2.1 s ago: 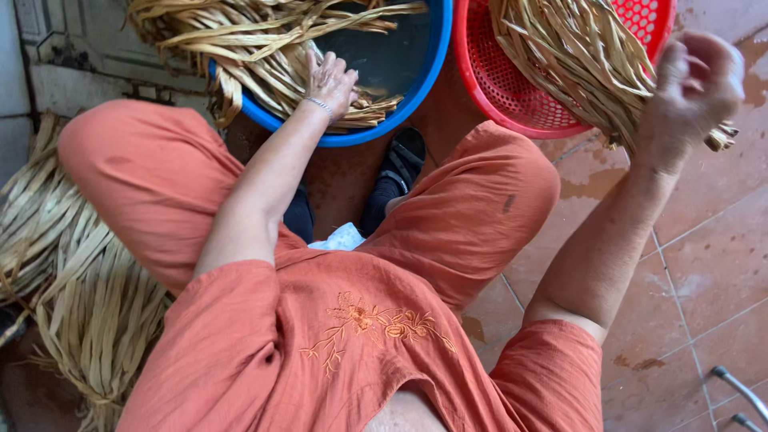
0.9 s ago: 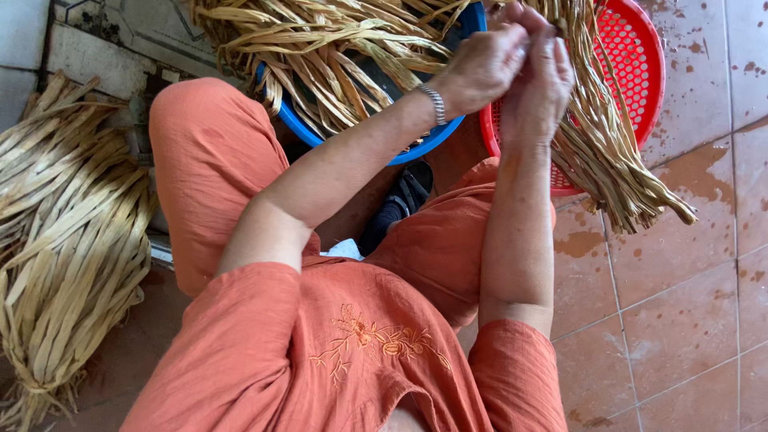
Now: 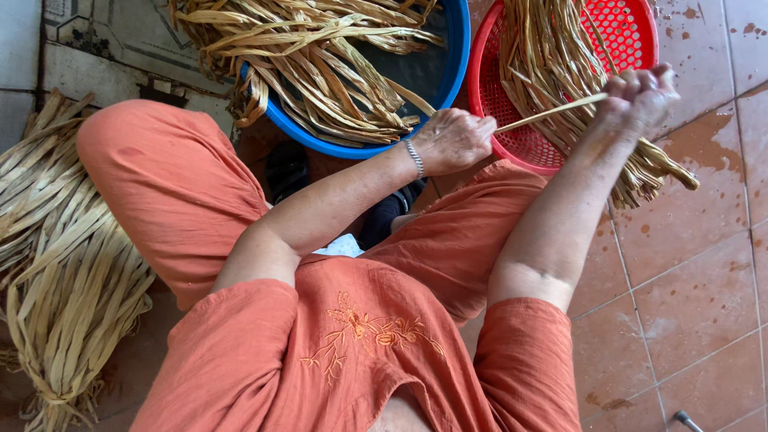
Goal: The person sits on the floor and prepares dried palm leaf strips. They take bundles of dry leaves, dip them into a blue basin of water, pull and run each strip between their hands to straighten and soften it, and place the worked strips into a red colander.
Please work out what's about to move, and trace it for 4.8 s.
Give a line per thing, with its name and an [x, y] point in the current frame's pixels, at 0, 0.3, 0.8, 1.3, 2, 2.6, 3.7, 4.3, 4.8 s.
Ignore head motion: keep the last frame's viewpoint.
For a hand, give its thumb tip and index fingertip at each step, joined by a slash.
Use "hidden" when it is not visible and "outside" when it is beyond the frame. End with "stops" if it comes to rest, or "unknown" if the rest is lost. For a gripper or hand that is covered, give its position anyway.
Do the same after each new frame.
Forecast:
bunch of dried palm leaf strips: [499, 130] [464, 137] [485, 162] [467, 118] [446, 128] [432, 109] [439, 52] [515, 101] [493, 147]
left hand: [484, 139]/[470, 142] [437, 145]/[425, 149] [409, 172]/[402, 171] [315, 113]/[313, 111] [388, 93]/[387, 94] [490, 20]/[490, 36] [554, 25]/[539, 24] [505, 107]/[496, 112] [461, 158]/[452, 160]
right hand: [678, 70]/[673, 62] [699, 89]/[691, 84] [754, 141]/[747, 141] [744, 127]/[730, 126] [651, 29]/[633, 48] [533, 12]/[513, 3] unknown

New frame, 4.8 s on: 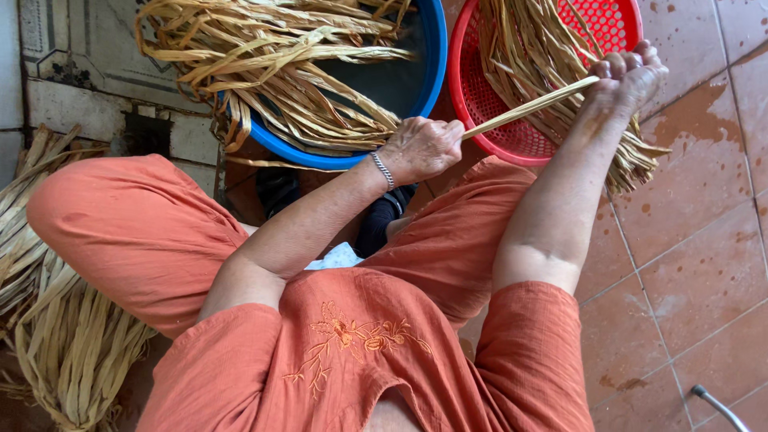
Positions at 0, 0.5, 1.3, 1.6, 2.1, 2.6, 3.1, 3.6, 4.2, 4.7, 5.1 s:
bunch of dried palm leaf strips: [486, 126] [491, 145] [463, 133] [459, 99] [411, 71] [410, 23] [417, 13] [412, 3] [408, 28] [451, 49] [471, 55]
left hand: [455, 138]/[446, 142] [429, 166]/[422, 166] [318, 136]/[309, 141] [257, 110]/[259, 106] [356, 72]/[363, 72] [383, 54]/[391, 56] [408, 19]/[412, 26] [388, 18]/[394, 43] [396, 3]/[395, 35] [444, 57]/[441, 81] [449, 74]/[446, 82]
right hand: [656, 40]/[648, 41] [685, 85]/[679, 83] [726, 113]/[719, 104] [733, 70]/[715, 79] [456, 30]/[458, 21] [460, 10]/[459, 18] [414, 4]/outside outside/[397, 14] outside outside outside

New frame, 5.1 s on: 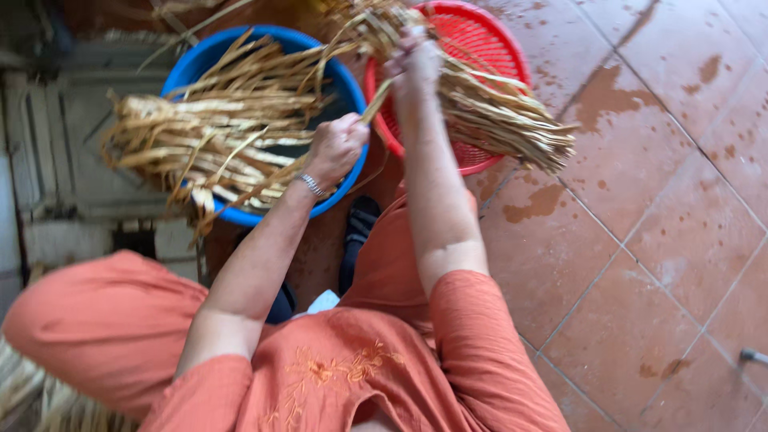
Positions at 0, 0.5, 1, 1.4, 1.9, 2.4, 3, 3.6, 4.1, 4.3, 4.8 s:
bunch of dried palm leaf strips: [374, 106] [366, 111] [374, 123] [387, 123] [346, 125] [342, 119] [365, 71] [365, 102] [369, 101] [378, 101] [358, 106]
left hand: [360, 124]/[362, 131] [338, 144]/[336, 154] [301, 177]/[296, 184] [271, 178]/[270, 176] [281, 141]/[279, 137] [319, 104]/[321, 105] [363, 69]/[361, 77] [353, 122]/[350, 126] [310, 154]/[305, 161] [279, 166]/[277, 177] [261, 126]/[265, 115]
right hand: [413, 14]/[408, 15] [467, 1]/[463, 10] [540, 24]/[526, 22] [527, 14]/[509, 18] [352, 63]/[354, 59] [325, 69]/[322, 72] [385, 11]/[377, 21] outside outside outside [397, 30]/[395, 24]

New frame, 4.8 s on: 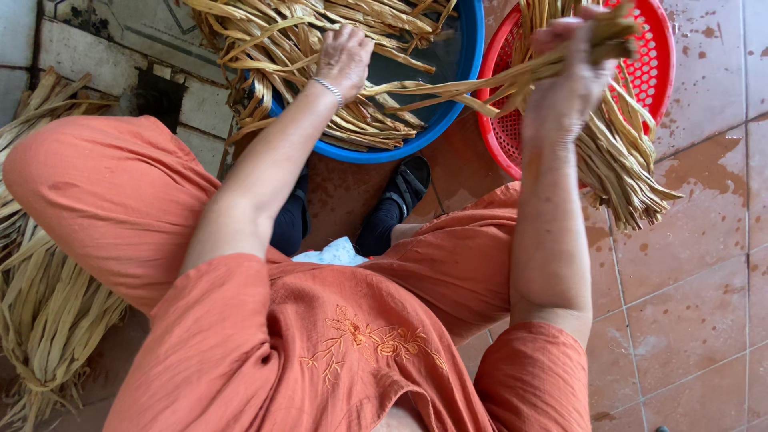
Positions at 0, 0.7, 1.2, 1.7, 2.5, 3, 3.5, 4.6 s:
bunch of dried palm leaf strips: [486, 88] [472, 97] [469, 62] [469, 58] [429, 55] [516, 38] [510, 74] [509, 106]
left hand: [359, 48]/[367, 36] [409, 44]/[406, 51] [432, 24]/[445, 22] [455, 13]/[454, 15] outside/[440, 11] [505, 38]/[486, 42] [503, 103]/[486, 105] [375, 130]/[367, 130]
right hand: [592, 25]/[592, 14] [494, 22]/[486, 20] [467, 6]/outside outside outside outside [696, 26]/[686, 32] [752, 120]/[735, 107]

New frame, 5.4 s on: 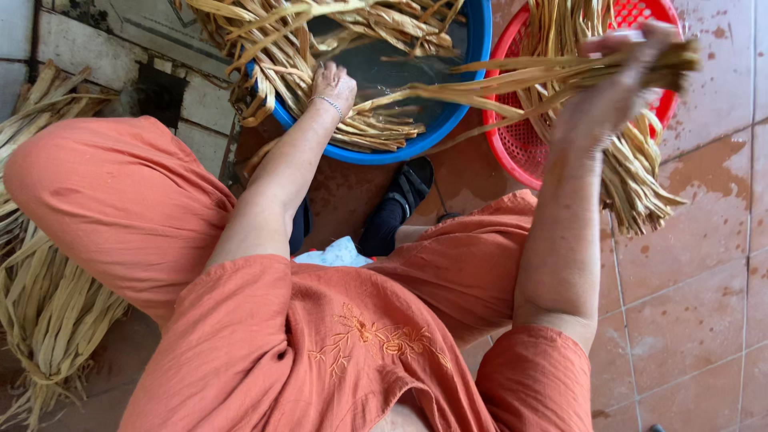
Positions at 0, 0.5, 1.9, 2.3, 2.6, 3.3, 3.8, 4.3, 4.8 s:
bunch of dried palm leaf strips: [504, 84] [480, 85] [517, 65] [516, 79] [526, 84] [555, 75] [577, 69] [405, 58] [339, 74]
right hand: [667, 38]/[641, 30] [528, 10]/[520, 24] outside [721, 18]/[702, 12] outside/[760, 51] unknown

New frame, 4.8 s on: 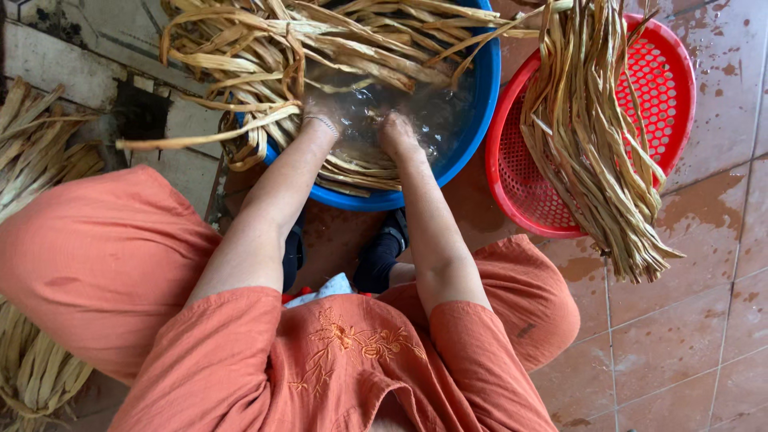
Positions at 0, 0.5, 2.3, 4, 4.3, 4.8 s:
bunch of dried palm leaf strips: [336, 102] [427, 100] [480, 111] [594, 207] [586, 193] [586, 193]
left hand: [344, 116]/[342, 103] [402, 92]/[418, 39] [436, 149]/[410, 139] unknown
right hand: [380, 116]/[370, 92] [442, 60]/[442, 49] outside/[751, 77] [658, 274]/[660, 278] [654, 271]/[684, 287] [593, 169]/[597, 161]

